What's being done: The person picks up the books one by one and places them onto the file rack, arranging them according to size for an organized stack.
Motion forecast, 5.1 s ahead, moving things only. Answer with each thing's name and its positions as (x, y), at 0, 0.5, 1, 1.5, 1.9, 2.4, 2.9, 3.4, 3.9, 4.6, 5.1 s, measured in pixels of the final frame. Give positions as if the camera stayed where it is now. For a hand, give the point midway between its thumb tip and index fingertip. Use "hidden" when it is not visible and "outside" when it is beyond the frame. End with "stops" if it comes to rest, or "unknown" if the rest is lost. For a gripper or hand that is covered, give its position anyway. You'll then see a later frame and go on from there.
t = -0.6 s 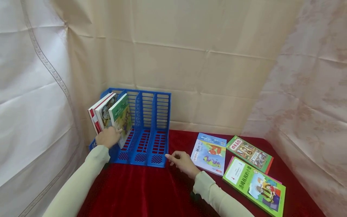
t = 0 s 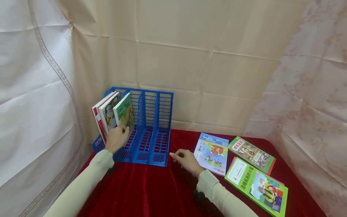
left hand: (128, 132) (144, 132) (154, 134) (167, 138) (175, 142) (184, 148) (191, 160) (192, 166) (191, 164) (192, 164) (194, 161)
right hand: (172, 156) (178, 153) (185, 153) (196, 155) (204, 158) (208, 160) (217, 160) (223, 156) (220, 158) (222, 155) (226, 151)

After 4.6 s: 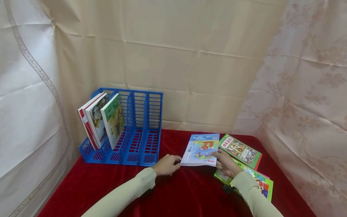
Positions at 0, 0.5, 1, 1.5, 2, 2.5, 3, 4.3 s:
light blue picture book: (201, 149) (201, 146) (200, 147) (196, 149) (195, 147) (191, 140) (183, 131) (164, 125)
left hand: (182, 163) (185, 160) (184, 153) (189, 155) (189, 157) (186, 153) (179, 146) (159, 141)
right hand: (212, 153) (215, 148) (213, 150) (210, 152) (209, 152) (204, 153) (193, 159) (175, 160)

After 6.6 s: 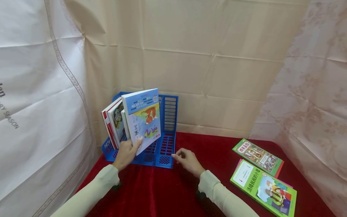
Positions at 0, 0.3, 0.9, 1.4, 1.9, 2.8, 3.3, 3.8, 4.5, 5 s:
light blue picture book: (143, 120) (135, 120) (124, 118) (120, 119) (129, 121) (134, 122) (132, 118) (134, 122) stops
left hand: (143, 138) (138, 138) (128, 136) (125, 138) (130, 139) (134, 136) (133, 134) (134, 137) (148, 133) (160, 136)
right hand: (174, 156) (175, 156) (175, 156) (175, 156) (176, 156) (176, 157) (175, 156) (175, 156) (176, 154) (182, 152)

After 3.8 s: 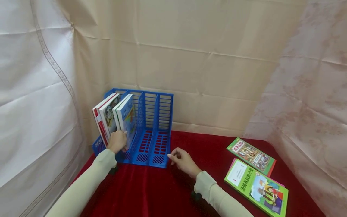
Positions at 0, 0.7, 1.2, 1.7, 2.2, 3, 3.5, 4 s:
left hand: (127, 136) (142, 132) (155, 136) (165, 138) (175, 142) (190, 149) (197, 156) (204, 164)
right hand: (170, 156) (171, 154) (177, 151) (187, 152) (197, 154) (217, 157) (227, 161) (243, 168)

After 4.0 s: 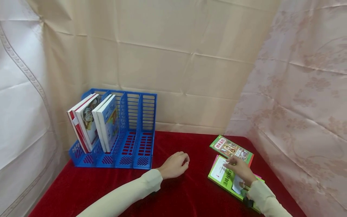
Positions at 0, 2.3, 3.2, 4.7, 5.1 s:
lime green picture book: (237, 182) (226, 161) (212, 156) (195, 148) (204, 148)
left hand: (189, 163) (204, 171) (199, 167) (196, 159) (201, 162)
right hand: (225, 164) (239, 164) (226, 162) (204, 164) (213, 160)

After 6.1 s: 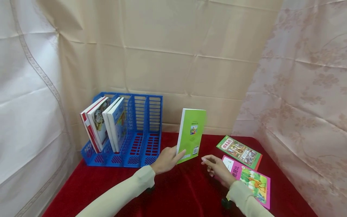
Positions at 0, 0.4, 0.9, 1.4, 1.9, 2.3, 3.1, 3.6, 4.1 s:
lime green picture book: (191, 135) (182, 133) (171, 130) (162, 129) (153, 128) (147, 128) (138, 127) (132, 127) (126, 125)
left hand: (187, 149) (179, 147) (168, 145) (160, 145) (152, 145) (147, 144) (141, 145) (135, 145) (129, 144)
right hand: (203, 159) (196, 159) (187, 160) (173, 159) (169, 160) (165, 158) (160, 156) stops

